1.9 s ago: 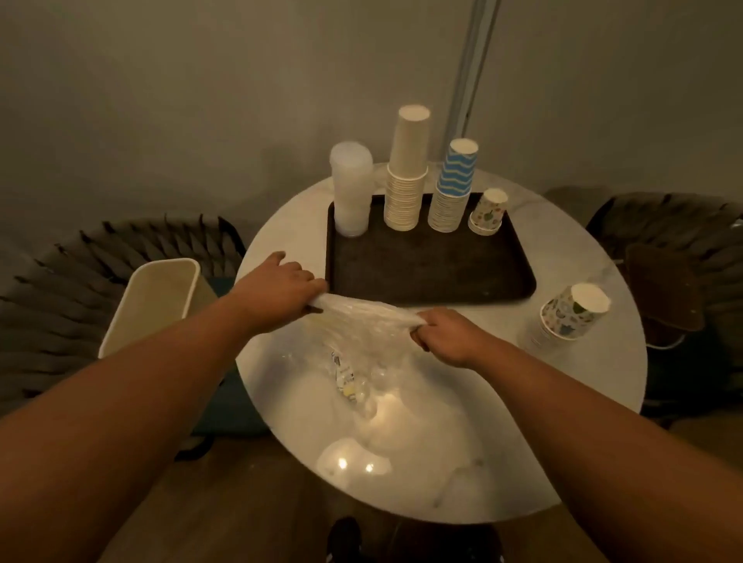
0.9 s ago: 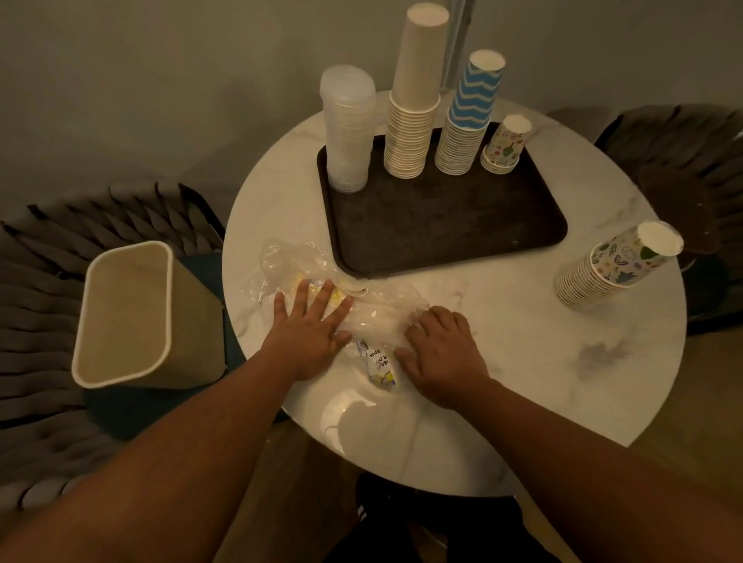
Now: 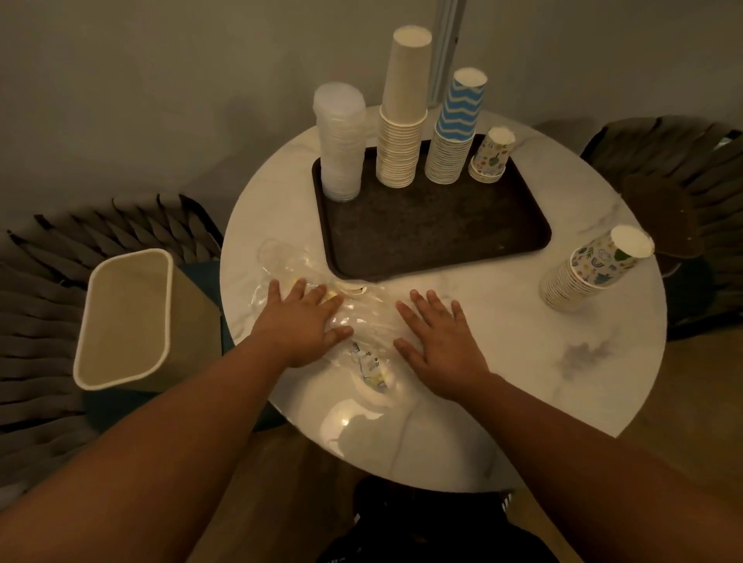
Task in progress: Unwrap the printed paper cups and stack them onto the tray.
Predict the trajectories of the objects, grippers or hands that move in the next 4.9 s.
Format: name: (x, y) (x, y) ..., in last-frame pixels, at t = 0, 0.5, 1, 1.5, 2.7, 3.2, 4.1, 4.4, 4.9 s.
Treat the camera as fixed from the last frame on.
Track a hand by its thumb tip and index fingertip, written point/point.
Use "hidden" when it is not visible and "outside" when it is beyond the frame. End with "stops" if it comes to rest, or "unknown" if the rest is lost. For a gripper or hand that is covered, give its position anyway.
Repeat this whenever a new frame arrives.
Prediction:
clear plastic wrapper: (366, 339) (294, 268) stops
stack of printed paper cups: (594, 269) (594, 269) (587, 246) (566, 204) (582, 170) (574, 162) (580, 169) (578, 167) (574, 162)
printed paper cup: hidden hidden hidden (548, 185) (500, 149) (537, 114) hidden hidden hidden
printed paper cup: hidden hidden hidden hidden (572, 157) (563, 143) (502, 145) (518, 124) (518, 124)
printed paper cup: hidden hidden hidden hidden hidden hidden (575, 154) (574, 150) (566, 140)
left hand: (351, 323)/(341, 289) (561, 290)/(538, 252) (614, 259)/(584, 227) (572, 169)/(550, 162) (518, 146)/(493, 124) (586, 115)/(560, 117) (523, 139)/(492, 120) (560, 92)/(522, 84) (576, 111)/(548, 120)
right hand: (399, 336)/(400, 299) (574, 342)/(570, 339) (554, 283)/(567, 247) (532, 228)/(547, 199) (559, 181)/(578, 163) (546, 173)/(559, 158) (559, 177)/(575, 163) (558, 173)/(567, 165) (546, 170)/(560, 160)

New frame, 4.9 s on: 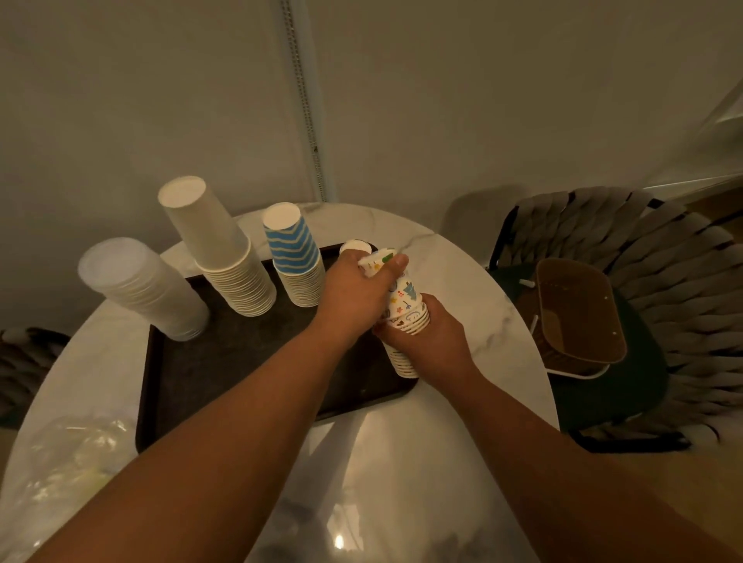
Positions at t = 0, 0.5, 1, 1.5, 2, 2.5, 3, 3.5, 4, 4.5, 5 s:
stack of printed paper cups: (402, 313) (426, 313) (429, 311) (398, 319) (418, 313) (425, 311) (395, 318) (415, 316) (423, 312) (398, 321) (418, 313)
printed paper cup: (392, 284) (362, 248) (363, 252) (363, 252) hidden hidden hidden hidden hidden hidden hidden
printed paper cup: hidden (423, 292) (426, 287) (393, 290) (359, 223) (366, 263) (357, 252) hidden hidden hidden hidden
printed paper cup: hidden hidden hidden hidden (414, 292) (421, 289) (390, 290) (360, 229) (366, 259) (358, 252) hidden
printed paper cup: hidden hidden hidden hidden hidden hidden hidden (412, 295) (420, 292) (391, 296) (364, 213)
left hand: (399, 251)/(378, 256) (380, 239)/(348, 218) (392, 227)/(358, 208) (407, 259)/(383, 263) (384, 211)/(349, 193) (389, 242)/(348, 218) (409, 262)/(383, 266) (381, 221)/(347, 201) (379, 240)/(353, 223) (410, 279)/(387, 272) (385, 207)/(353, 181)
right hand: (372, 323)/(400, 300) (406, 320)/(435, 298) (409, 313)/(429, 301) (371, 326)/(392, 303) (397, 319)/(422, 299) (405, 316)/(430, 297) (370, 324)/(386, 306) (394, 323)/(417, 306) (404, 318)/(425, 303) (374, 329)/(393, 311) (395, 323)/(424, 303)

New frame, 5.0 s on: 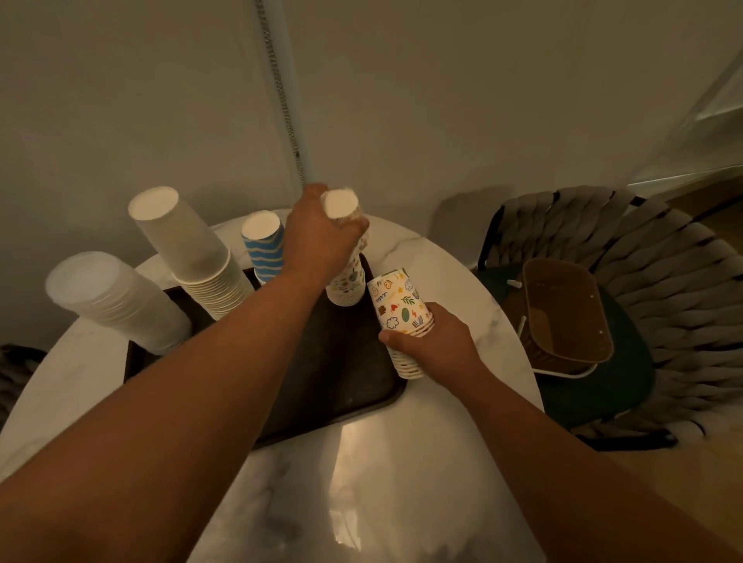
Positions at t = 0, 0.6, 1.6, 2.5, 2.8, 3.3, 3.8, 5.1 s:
stack of printed paper cups: (403, 320) (409, 316) (398, 316) (380, 318) (368, 313) (391, 322) (408, 313) (405, 311)
printed paper cup: (345, 221) (349, 266) (349, 266) hidden hidden hidden hidden hidden
printed paper cup: (398, 302) (407, 297) (342, 200) (339, 256) (339, 256) hidden hidden hidden
printed paper cup: hidden hidden (395, 298) (372, 296) (345, 289) (341, 255) (346, 258) hidden
printed paper cup: hidden hidden hidden hidden hidden (379, 309) (396, 300) (346, 225)
left hand: (365, 214)/(333, 188) (366, 240)/(345, 230) (359, 187)/(319, 167) (396, 297)/(380, 286) (368, 288)/(365, 276) (345, 222)/(328, 232) (362, 252)/(333, 221) (362, 222)/(338, 185)
right hand: (379, 332)/(408, 310) (389, 326)/(413, 309) (375, 328)/(405, 305) (356, 339)/(380, 299) (367, 322)/(372, 303) (393, 324)/(395, 308) (412, 317)/(416, 303) (416, 310)/(416, 300)

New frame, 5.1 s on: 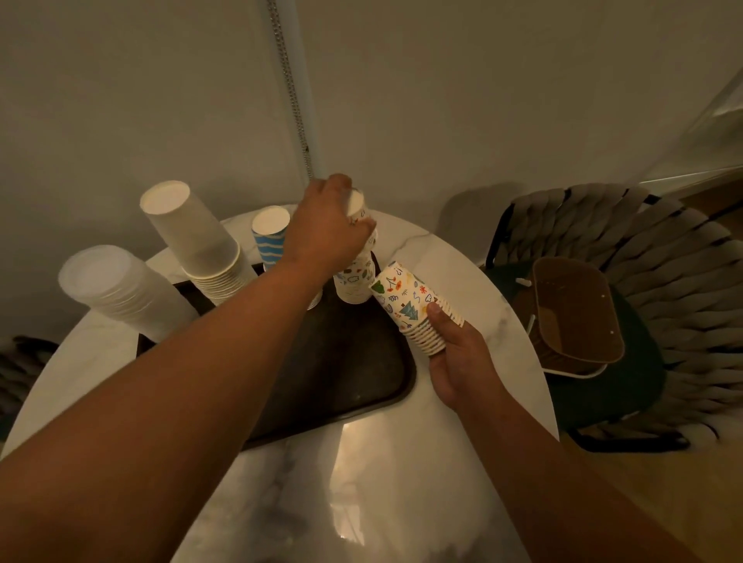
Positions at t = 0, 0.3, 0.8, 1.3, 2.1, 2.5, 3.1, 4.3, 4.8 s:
stack of printed paper cups: (416, 309) (419, 313) (419, 315) (418, 313) (420, 315) (403, 318) (421, 316) (413, 318) (423, 319)
printed paper cup: (356, 221) (358, 258) (352, 249) hidden hidden hidden hidden hidden hidden
printed paper cup: (405, 296) (408, 300) (408, 299) (370, 232) (356, 249) (356, 249) hidden hidden hidden
printed paper cup: hidden hidden hidden (409, 302) (410, 305) (395, 304) (356, 239) hidden hidden
printed paper cup: hidden hidden hidden hidden hidden hidden (416, 305) (365, 242) (361, 249)
left hand: (373, 219)/(349, 180) (370, 258)/(356, 219) (410, 267)/(387, 252) (379, 216)/(347, 192) (377, 225)/(355, 194) (394, 271)/(379, 270) (369, 230)/(352, 199) (375, 216)/(344, 204) (364, 246)/(353, 221)
right hand: (427, 307)/(427, 298) (431, 312)/(428, 300) (430, 311)/(421, 298) (429, 312)/(424, 302) (436, 313)/(429, 305) (417, 315)/(405, 300) (436, 315)/(431, 303) (427, 316)/(420, 305) (443, 318)/(429, 305)

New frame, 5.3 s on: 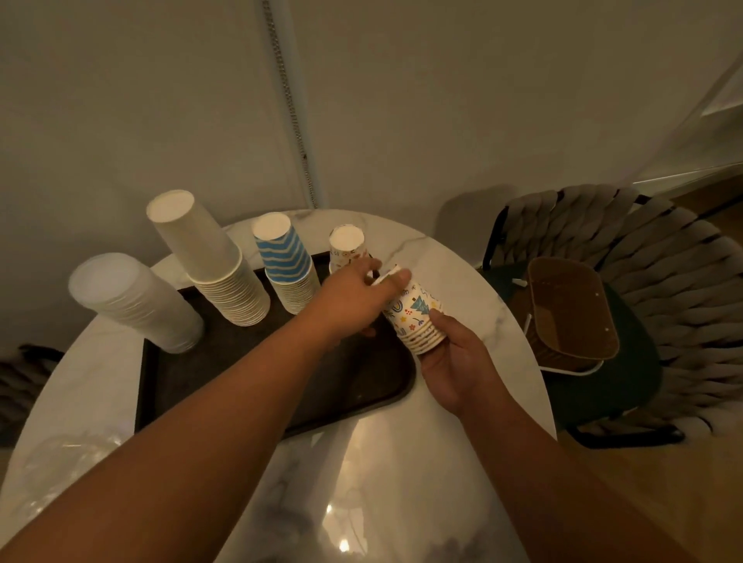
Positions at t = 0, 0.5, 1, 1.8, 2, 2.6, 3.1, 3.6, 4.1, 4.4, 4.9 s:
stack of printed paper cups: (412, 311) (409, 316) (423, 319) (404, 319) (410, 322) (426, 328) (413, 327) (421, 330) (424, 328) (420, 320) (416, 326)
printed paper cup: (406, 301) (357, 220) (357, 254) (347, 246) (347, 246) hidden hidden hidden hidden hidden hidden
printed paper cup: hidden (404, 310) (421, 309) (392, 308) (375, 283) (358, 249) (351, 255) (351, 255) hidden hidden hidden
printed paper cup: hidden hidden hidden hidden hidden (418, 319) (398, 312) (351, 217) (355, 244) (347, 240) hidden
printed paper cup: hidden hidden hidden hidden hidden hidden hidden (419, 325) (422, 322) (417, 315) (373, 216)
left hand: (405, 267)/(382, 259) (362, 201)/(331, 183) (365, 248)/(346, 215) (396, 285)/(373, 276) (383, 256)/(355, 251) (363, 251)/(347, 212) (402, 293)/(382, 278) (365, 207)/(337, 169) (367, 241)/(343, 206) (405, 273)/(379, 255) (379, 197)/(353, 161)
right hand: (431, 312)/(416, 300) (425, 319)/(416, 307) (441, 319)/(431, 305) (417, 321)/(406, 305) (416, 321)/(411, 305) (439, 332)/(435, 315) (420, 326)/(411, 308) (440, 325)/(427, 314) (448, 326)/(430, 317) (438, 314)/(421, 308) (444, 324)/(422, 314)

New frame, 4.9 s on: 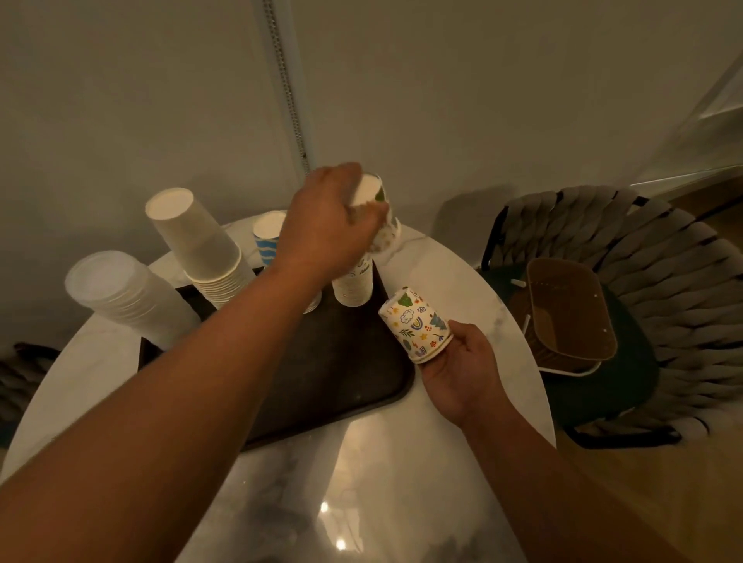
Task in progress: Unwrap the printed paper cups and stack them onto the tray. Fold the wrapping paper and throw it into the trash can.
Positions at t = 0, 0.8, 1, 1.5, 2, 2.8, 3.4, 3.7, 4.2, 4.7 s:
clear plastic wrapper: (55, 494) (55, 494) (55, 494) (55, 494) (55, 494) (55, 494) (55, 494) (55, 494) outside outside
printed paper cup: (375, 215) (350, 243) (350, 243) (350, 243) hidden hidden hidden hidden hidden hidden
printed paper cup: (414, 324) (415, 321) (402, 310) (352, 202) (357, 239) hidden hidden hidden hidden hidden
printed paper cup: hidden hidden hidden (418, 326) (417, 321) (353, 235) (352, 239) (345, 239) stops
left hand: (380, 197)/(355, 160) (385, 243)/(374, 223) (404, 291)/(382, 268) (364, 195)/(341, 151) (376, 222)/(355, 193) (366, 226)/(355, 190) (369, 246)/(355, 191) (273, 369)/(270, 342) (151, 540)/(177, 479) (126, 528)/(143, 509)
right hand: (445, 324)/(423, 313) (442, 321)/(423, 313) (430, 311)/(407, 304) (441, 320)/(425, 310) (442, 311)/(428, 306) (352, 282)/(370, 253) (360, 286)/(377, 266) (297, 369)/(302, 355) (209, 511)/(222, 484) (216, 494)/(223, 489)

